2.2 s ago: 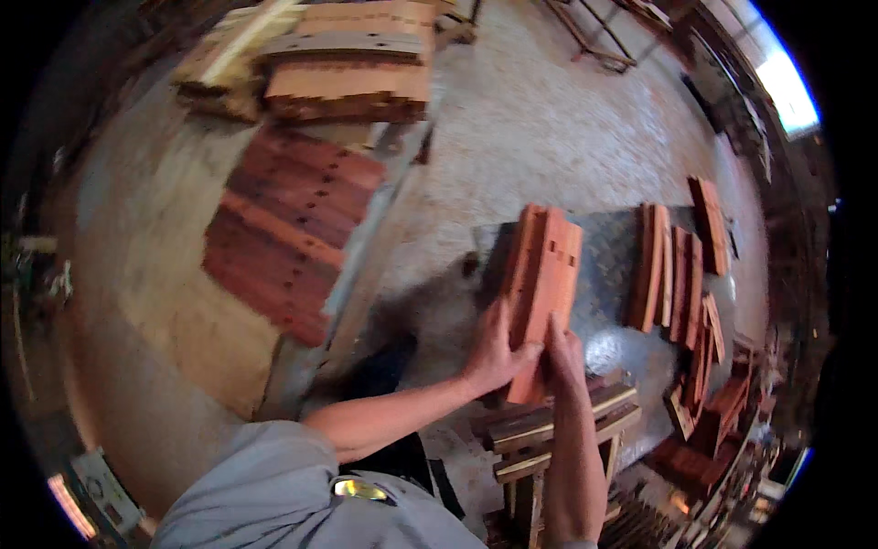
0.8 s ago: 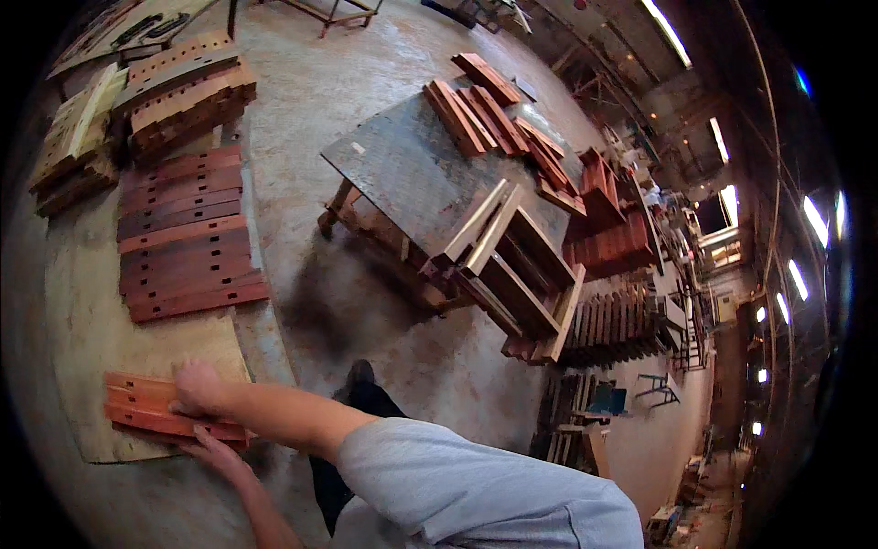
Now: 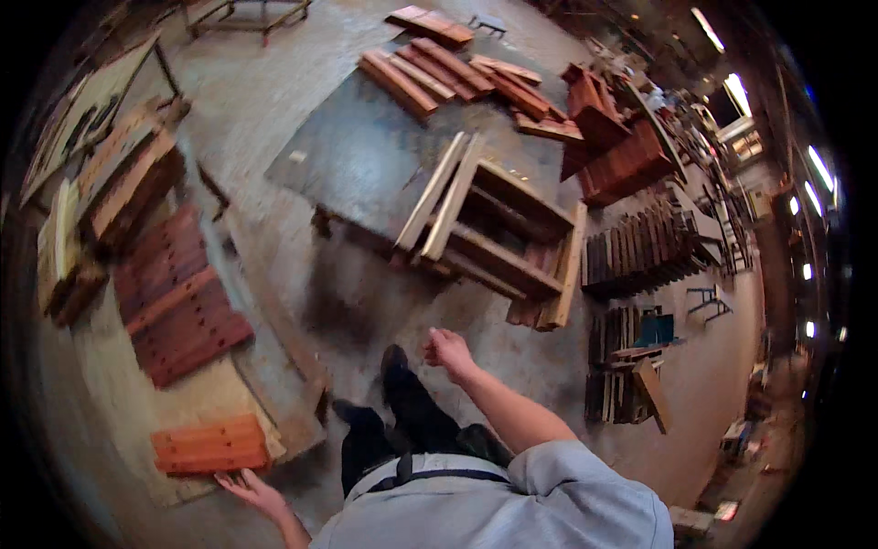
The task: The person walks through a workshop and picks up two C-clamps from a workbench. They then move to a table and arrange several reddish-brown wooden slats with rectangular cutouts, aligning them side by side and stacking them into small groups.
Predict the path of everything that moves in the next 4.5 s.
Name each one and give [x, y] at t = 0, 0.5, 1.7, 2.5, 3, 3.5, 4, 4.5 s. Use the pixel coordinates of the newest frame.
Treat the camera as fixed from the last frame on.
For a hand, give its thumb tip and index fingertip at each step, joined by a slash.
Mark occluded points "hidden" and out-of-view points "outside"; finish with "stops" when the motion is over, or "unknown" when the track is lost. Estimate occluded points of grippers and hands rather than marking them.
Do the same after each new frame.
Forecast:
large pale plywood sheet: [117, 357] [117, 357] [117, 357] [151, 407] [136, 398] [122, 377] stops
left hand: [242, 472]/[215, 473] [288, 415]/[249, 411] [276, 532]/[268, 526] [162, 480]/[152, 485] [164, 478]/[153, 480] [185, 537]/[186, 532] [105, 486]/[106, 482] [80, 434]/[83, 438]
right hand: [430, 330]/[423, 339] [435, 317]/[429, 327] [339, 392]/[343, 396] [330, 366]/[343, 370] [344, 374]/[351, 389] [294, 541]/[298, 538] [120, 457]/[120, 456] [65, 353]/[68, 352]

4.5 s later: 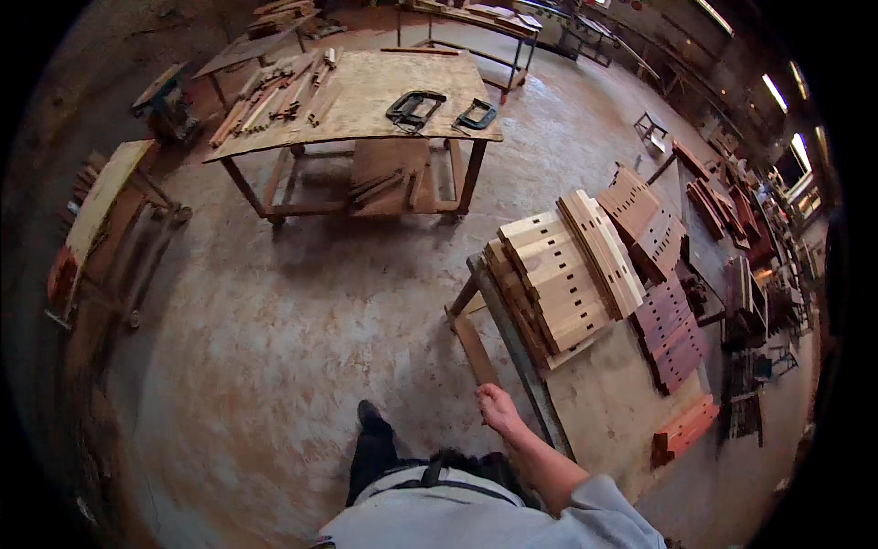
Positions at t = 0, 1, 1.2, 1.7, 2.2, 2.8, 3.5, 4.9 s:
left hand: [339, 508]/[341, 513] [386, 166]/[389, 165] [435, 131]/[440, 132] [539, 137]/[541, 142] [610, 169]/[610, 177] [596, 114]/[592, 118] [639, 123]/[636, 126] [669, 148]/[668, 149]
right hand: [476, 404]/[471, 402] [465, 192]/[455, 202] [469, 185]/[463, 185] [543, 181]/[541, 172] [597, 197]/[592, 195] [686, 85]/[674, 72] [707, 97]/[693, 78] [657, 170]/[653, 177]

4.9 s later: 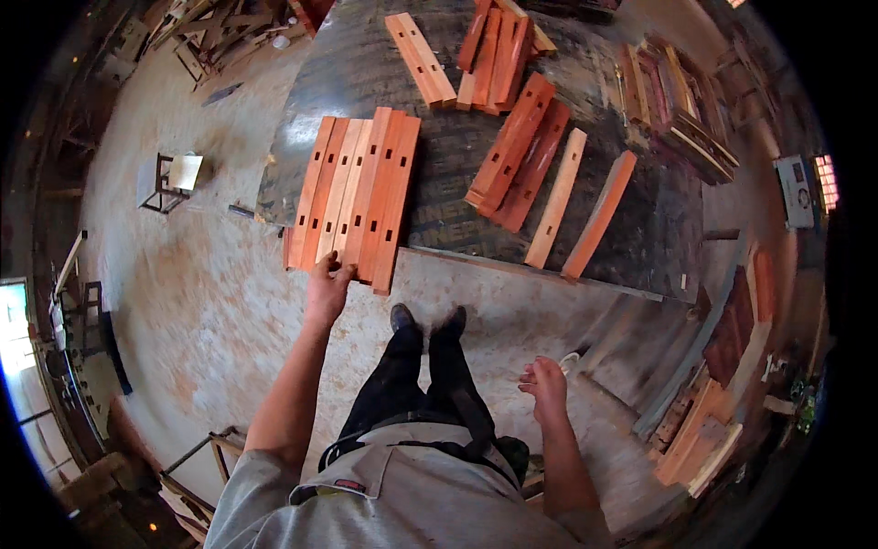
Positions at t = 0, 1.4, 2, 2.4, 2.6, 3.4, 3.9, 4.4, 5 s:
left hand: [350, 267]/[332, 252] [346, 286]/[342, 250] [356, 282]/[358, 248] [357, 278]/[360, 246] [357, 279]/[360, 246] [358, 280]/[357, 245] [379, 259]/[353, 228] [337, 250]/[320, 224] [321, 252]/[321, 247]
right hand: [535, 364]/[535, 357] [473, 300]/[482, 295] [377, 310]/[406, 282] [376, 294]/[402, 276] [383, 288]/[403, 273] [394, 290]/[411, 273] [397, 272]/[413, 254] [405, 274]/[419, 256] [409, 273]/[422, 259]

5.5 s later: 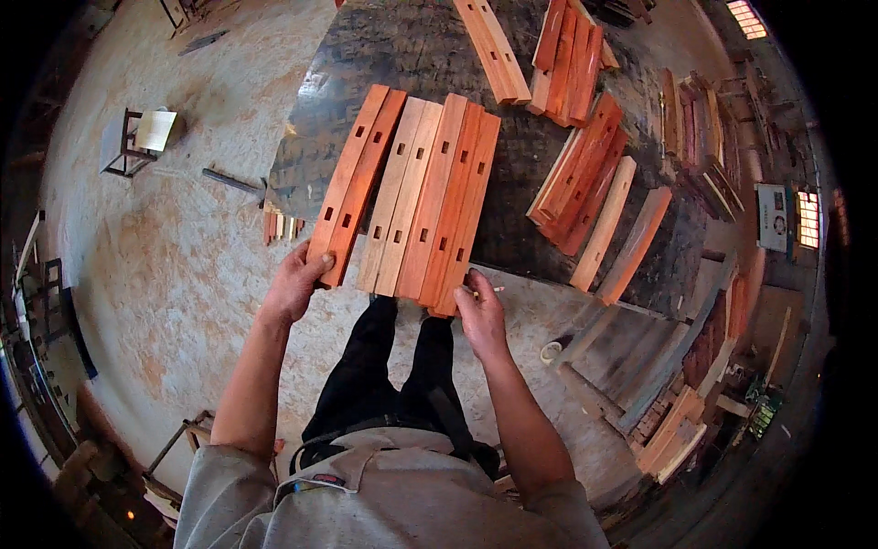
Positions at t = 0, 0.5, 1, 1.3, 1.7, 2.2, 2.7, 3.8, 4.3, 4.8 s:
orange grooved slat with two slots: [344, 176] [385, 183] [388, 188] [390, 187] [376, 180] [375, 181] [383, 187] stops
reddish slat with two slots: [362, 180] [405, 189] [407, 194] [408, 193] [393, 187] [392, 189] [401, 193] [409, 194] stops
left hand: [333, 253]/[333, 242] [375, 271]/[364, 242] [380, 263]/[361, 225] [387, 254]/[368, 223] [373, 251]/[363, 228] [364, 262]/[355, 239] [380, 273]/[368, 244] [384, 312]/[356, 252] [384, 309]/[373, 251] [377, 308]/[375, 253]
right hand: [458, 288]/[466, 270] [449, 284]/[462, 265] [440, 282]/[460, 258] [438, 281]/[457, 255] [433, 275]/[452, 251] [431, 283]/[438, 272] [445, 284]/[453, 262] [428, 319]/[463, 279] [437, 315]/[464, 275] [445, 315]/[467, 274]

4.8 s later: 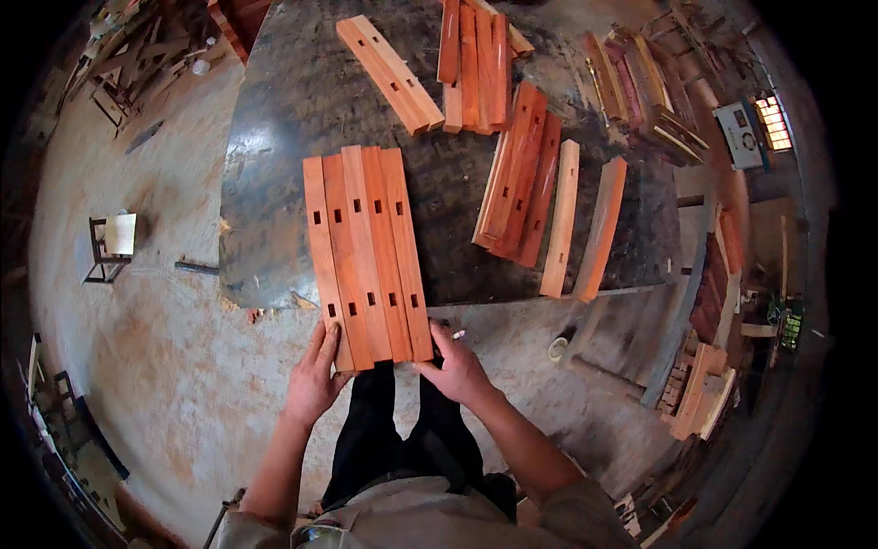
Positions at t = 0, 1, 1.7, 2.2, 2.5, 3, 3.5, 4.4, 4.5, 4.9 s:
orange-red slat with two slots: [406, 253] [415, 248] [413, 251] [417, 250] [418, 248] [420, 250] [429, 254] [416, 255] stops
orange grooved slat with two slots: [322, 262] [325, 263] [324, 264] [302, 275] [295, 284] [304, 280] [303, 287] [307, 292] [306, 293] [304, 278]
left hand: [353, 372]/[332, 324] [332, 344]/[313, 317] [328, 308]/[322, 294] [305, 317]/[315, 305] [300, 324]/[309, 311] [305, 327]/[316, 308] [305, 331]/[315, 314] [310, 330]/[320, 316] [311, 331]/[320, 318] [302, 322]/[308, 308]
right hand: [420, 362]/[430, 318] [442, 338]/[438, 317] [440, 338]/[435, 318] [445, 335]/[437, 315] [446, 336]/[437, 318] [449, 334]/[436, 319] [458, 331]/[438, 320] [445, 343]/[435, 321] [443, 342]/[434, 320] [437, 342]/[431, 323]

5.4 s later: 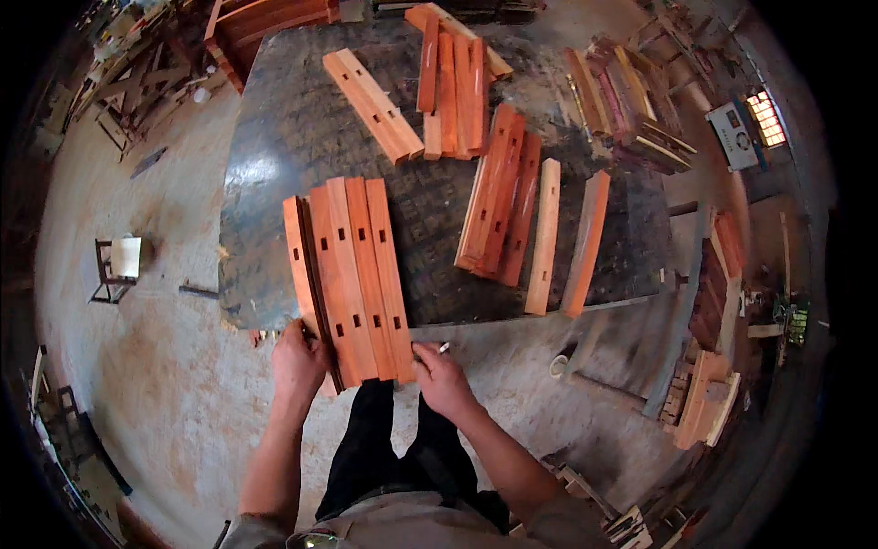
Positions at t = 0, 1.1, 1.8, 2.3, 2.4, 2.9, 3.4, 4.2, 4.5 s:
pale slat with two slots: [545, 236] [545, 236] [545, 236] [545, 236] [540, 225] [556, 232] [556, 235] [565, 227] [579, 235]
left hand: [314, 341]/[306, 329] [303, 346]/[285, 328] [484, 333]/[468, 302] [537, 307]/[515, 278] [530, 302]/[512, 280] [534, 296]/[523, 287] [537, 299]/[529, 289] [550, 296]/[539, 276] [533, 261]/[528, 221]
right hand: [416, 364]/[414, 347] [594, 479]/[517, 424] [780, 423]/[785, 407] [581, 310]/[580, 300] [563, 302]/[566, 295] [544, 301]/[561, 295] [543, 307]/[554, 299] [566, 296]/[559, 287] [564, 293]/[567, 290]

